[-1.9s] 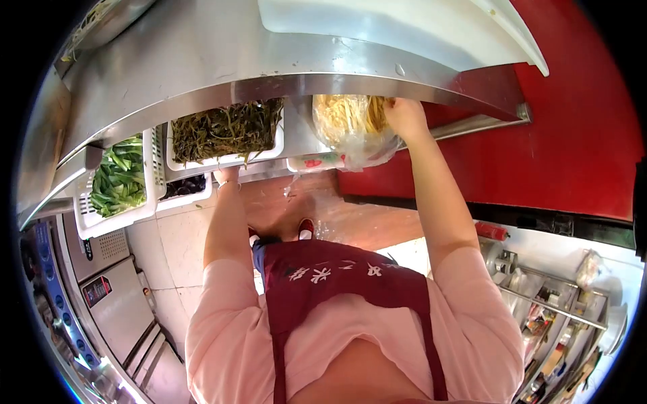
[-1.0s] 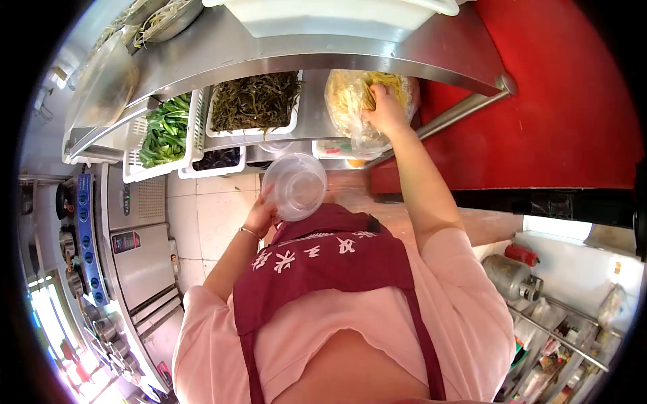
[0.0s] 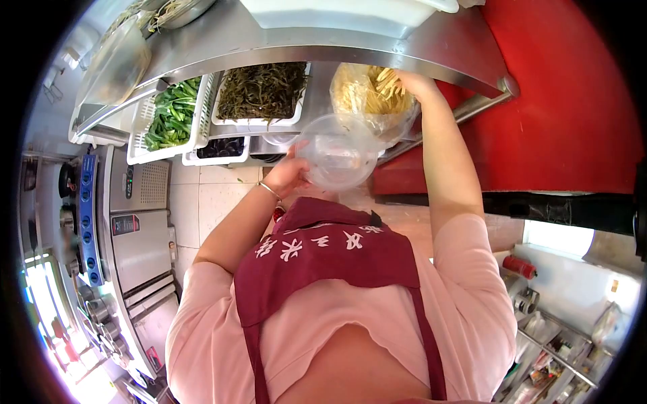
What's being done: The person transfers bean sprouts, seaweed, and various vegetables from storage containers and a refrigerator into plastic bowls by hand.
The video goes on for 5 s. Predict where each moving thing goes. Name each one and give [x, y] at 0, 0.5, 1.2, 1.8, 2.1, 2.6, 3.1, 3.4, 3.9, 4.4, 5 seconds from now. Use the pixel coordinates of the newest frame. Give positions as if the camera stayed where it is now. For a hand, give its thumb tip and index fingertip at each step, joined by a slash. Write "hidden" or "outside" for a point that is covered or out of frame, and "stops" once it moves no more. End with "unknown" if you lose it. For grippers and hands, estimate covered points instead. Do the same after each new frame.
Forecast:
clear plastic bowl: [337, 153] [341, 149] [334, 151] [304, 168] [277, 173] [239, 167] [231, 160] [235, 154] stops
handful of yellow tofu strips: [389, 84] [335, 139] [325, 150] [296, 169] [270, 176] [231, 173] [224, 164] [228, 158] [226, 169] stops
left hand: [307, 164]/[308, 140] [312, 155]/[314, 133] [307, 155]/[307, 141] [277, 168]/[281, 158] [250, 174]/[257, 168] [215, 172]/[224, 166] [210, 159]/[220, 156] stops
right hand: [393, 63]/[396, 56] [345, 133]/[345, 122] [374, 89]/[367, 84] [357, 59]/[362, 55] [265, 78]/[266, 59] [247, 80]/[241, 69] [268, 39]/[268, 27] [253, 60]/[257, 50] [216, 137]/[216, 133] [238, 87]/[236, 86] [216, 128]/[218, 122]

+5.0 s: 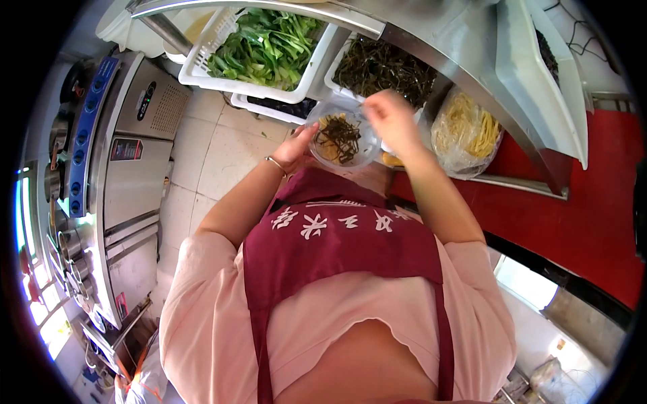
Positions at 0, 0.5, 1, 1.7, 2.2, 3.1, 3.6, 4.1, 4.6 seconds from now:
clear plastic bowl: [344, 134] [345, 149] [350, 150] [344, 150] [185, 3] hidden hidden hidden hidden
handful of yellow tofu strips: [330, 145] [333, 159] [339, 167] [332, 162] [197, 26] hidden hidden hidden hidden
handful of dark seaweed strips: [340, 136] [345, 150] [345, 159] [337, 151] outside hidden hidden hidden hidden
left hand: [315, 121]/[321, 123] [316, 135]/[323, 131] [312, 139]/[321, 132] [302, 134]/[313, 125] unknown
right hand: [370, 107]/[372, 101] [352, 132]/[350, 126] [356, 145]/[349, 140] [362, 152]/[345, 143] [442, 138]/[439, 130] [434, 173]/[432, 168] [437, 194]/[435, 189] [437, 190]/[435, 185] [420, 101]/[418, 91]

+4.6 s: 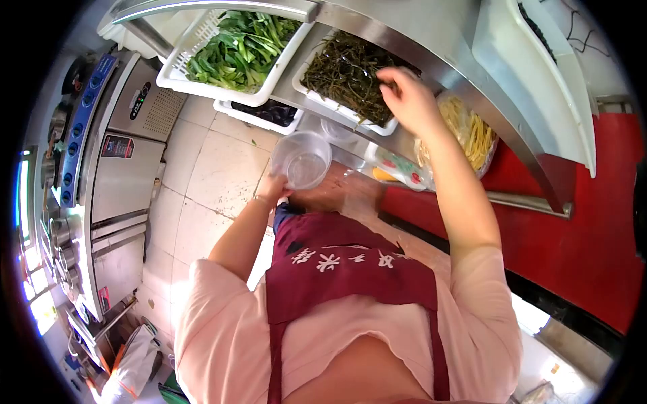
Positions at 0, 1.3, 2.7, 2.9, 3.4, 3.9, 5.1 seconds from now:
clear plastic bowl: [301, 161] [312, 145] [329, 148] [327, 148] [323, 157] [328, 157] [410, 182]
handful of dark seaweed strips: hidden hidden [324, 154] [322, 154] [317, 163] [325, 162] [403, 187]
handful of yellow tofu strips: hidden hidden hidden hidden hidden [478, 147] [491, 158]
left hand: [286, 176]/[285, 164] [287, 151]/[288, 138] [298, 139]/[303, 137] [297, 140]/[300, 136] [296, 149]/[298, 142] [302, 146]/[303, 142] [394, 164]/[388, 158]
right hand: [389, 100]/[387, 89] [395, 37]/[402, 25] [379, 48]/[382, 43] [378, 47]/[379, 37] [332, 153]/[326, 149] [482, 149]/[493, 140] [492, 155]/[490, 150]

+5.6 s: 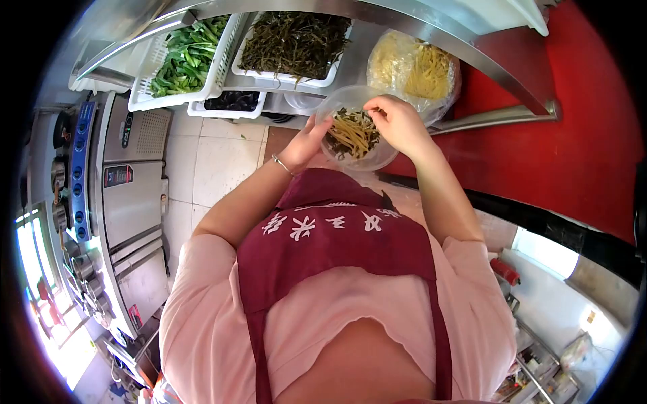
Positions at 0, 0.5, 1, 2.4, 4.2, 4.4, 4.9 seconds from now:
clear plastic bowl: [358, 129] [340, 137] [173, 130] hidden hidden hidden hidden
clear plastic bowl: hidden hidden hidden hidden hidden [283, 112] [305, 139]
handful of dark seaweed strips: [349, 138] [322, 146] [177, 146] hidden hidden hidden hidden
handful of yellow tofu strips: [353, 133] [327, 141] [174, 137] hidden hidden hidden hidden
left hand: [328, 115]/[332, 107] [301, 123]/[308, 114] [114, 147]/[139, 132] [281, 115]/[277, 119] [282, 101]/[279, 99] [270, 120]/[269, 115] [282, 150]/[283, 140]
right hand: [371, 113]/[368, 105] [332, 122]/[320, 113] [293, 57]/[283, 45] [335, 105]/[332, 98] [424, 43]/[431, 41] [427, 37]/[437, 34] [415, 48]/[436, 40]

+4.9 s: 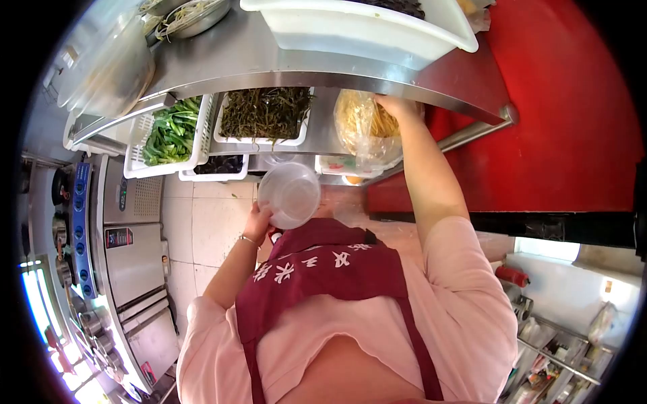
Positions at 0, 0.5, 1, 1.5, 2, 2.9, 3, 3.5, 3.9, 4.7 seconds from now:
clear plastic bowl: [289, 195] [319, 186] [325, 181] [327, 177] [333, 179] [344, 173] [346, 171] [345, 171] [339, 175] [288, 194]
handful of yellow tofu strips: hidden hidden hidden hidden [383, 115] [392, 109] [387, 114] [339, 179] [332, 181] [283, 201]
left hand: [270, 208]/[269, 199] [299, 193]/[295, 185] [307, 185]/[302, 178] [307, 184]/[302, 176] [308, 183]/[306, 172] [325, 177]/[320, 155] [325, 175]/[320, 155] [322, 165]/[317, 157] [315, 171]/[313, 163] [263, 195]/[265, 188]
right hand: [372, 91]/[390, 78] [375, 115]/[390, 100] [365, 114]/[373, 93] [364, 116]/[372, 99] [382, 108]/[385, 101] [401, 83]/[400, 85] [394, 90]/[394, 90] [362, 140]/[362, 137] [379, 116]/[381, 115] [296, 107]/[297, 91]

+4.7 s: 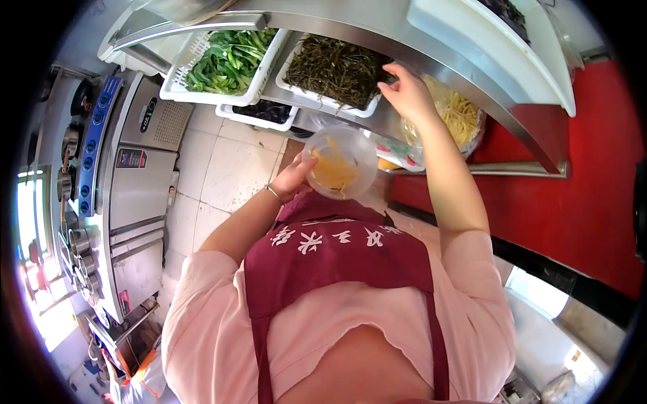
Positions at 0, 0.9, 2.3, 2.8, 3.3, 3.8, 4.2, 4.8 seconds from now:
clear plastic bowl: [340, 163] [302, 132] [312, 133] [313, 133] [310, 134] [305, 134] stops
handful of yellow tofu strips: [332, 168] [295, 142] [299, 143] [299, 143] [296, 144] [292, 143] stops
handful of dark seaweed strips: hidden [332, 65] [311, 136] [312, 136] [310, 137] [300, 143] [298, 135] [297, 139]
left hand: [315, 156]/[316, 149] [279, 128]/[282, 124] [285, 121]/[293, 121] [286, 120]/[294, 121] [284, 120]/[292, 121] [281, 125]/[288, 124] [276, 118]/[284, 118] [275, 121]/[281, 122]
right hand: [382, 82]/[387, 66] [334, 55]/[331, 55] [337, 94]/[341, 79] [355, 45]/[362, 38] [312, 115]/[305, 105] [292, 104]/[295, 102] [319, 48]/[314, 51] [326, 101]/[320, 97]

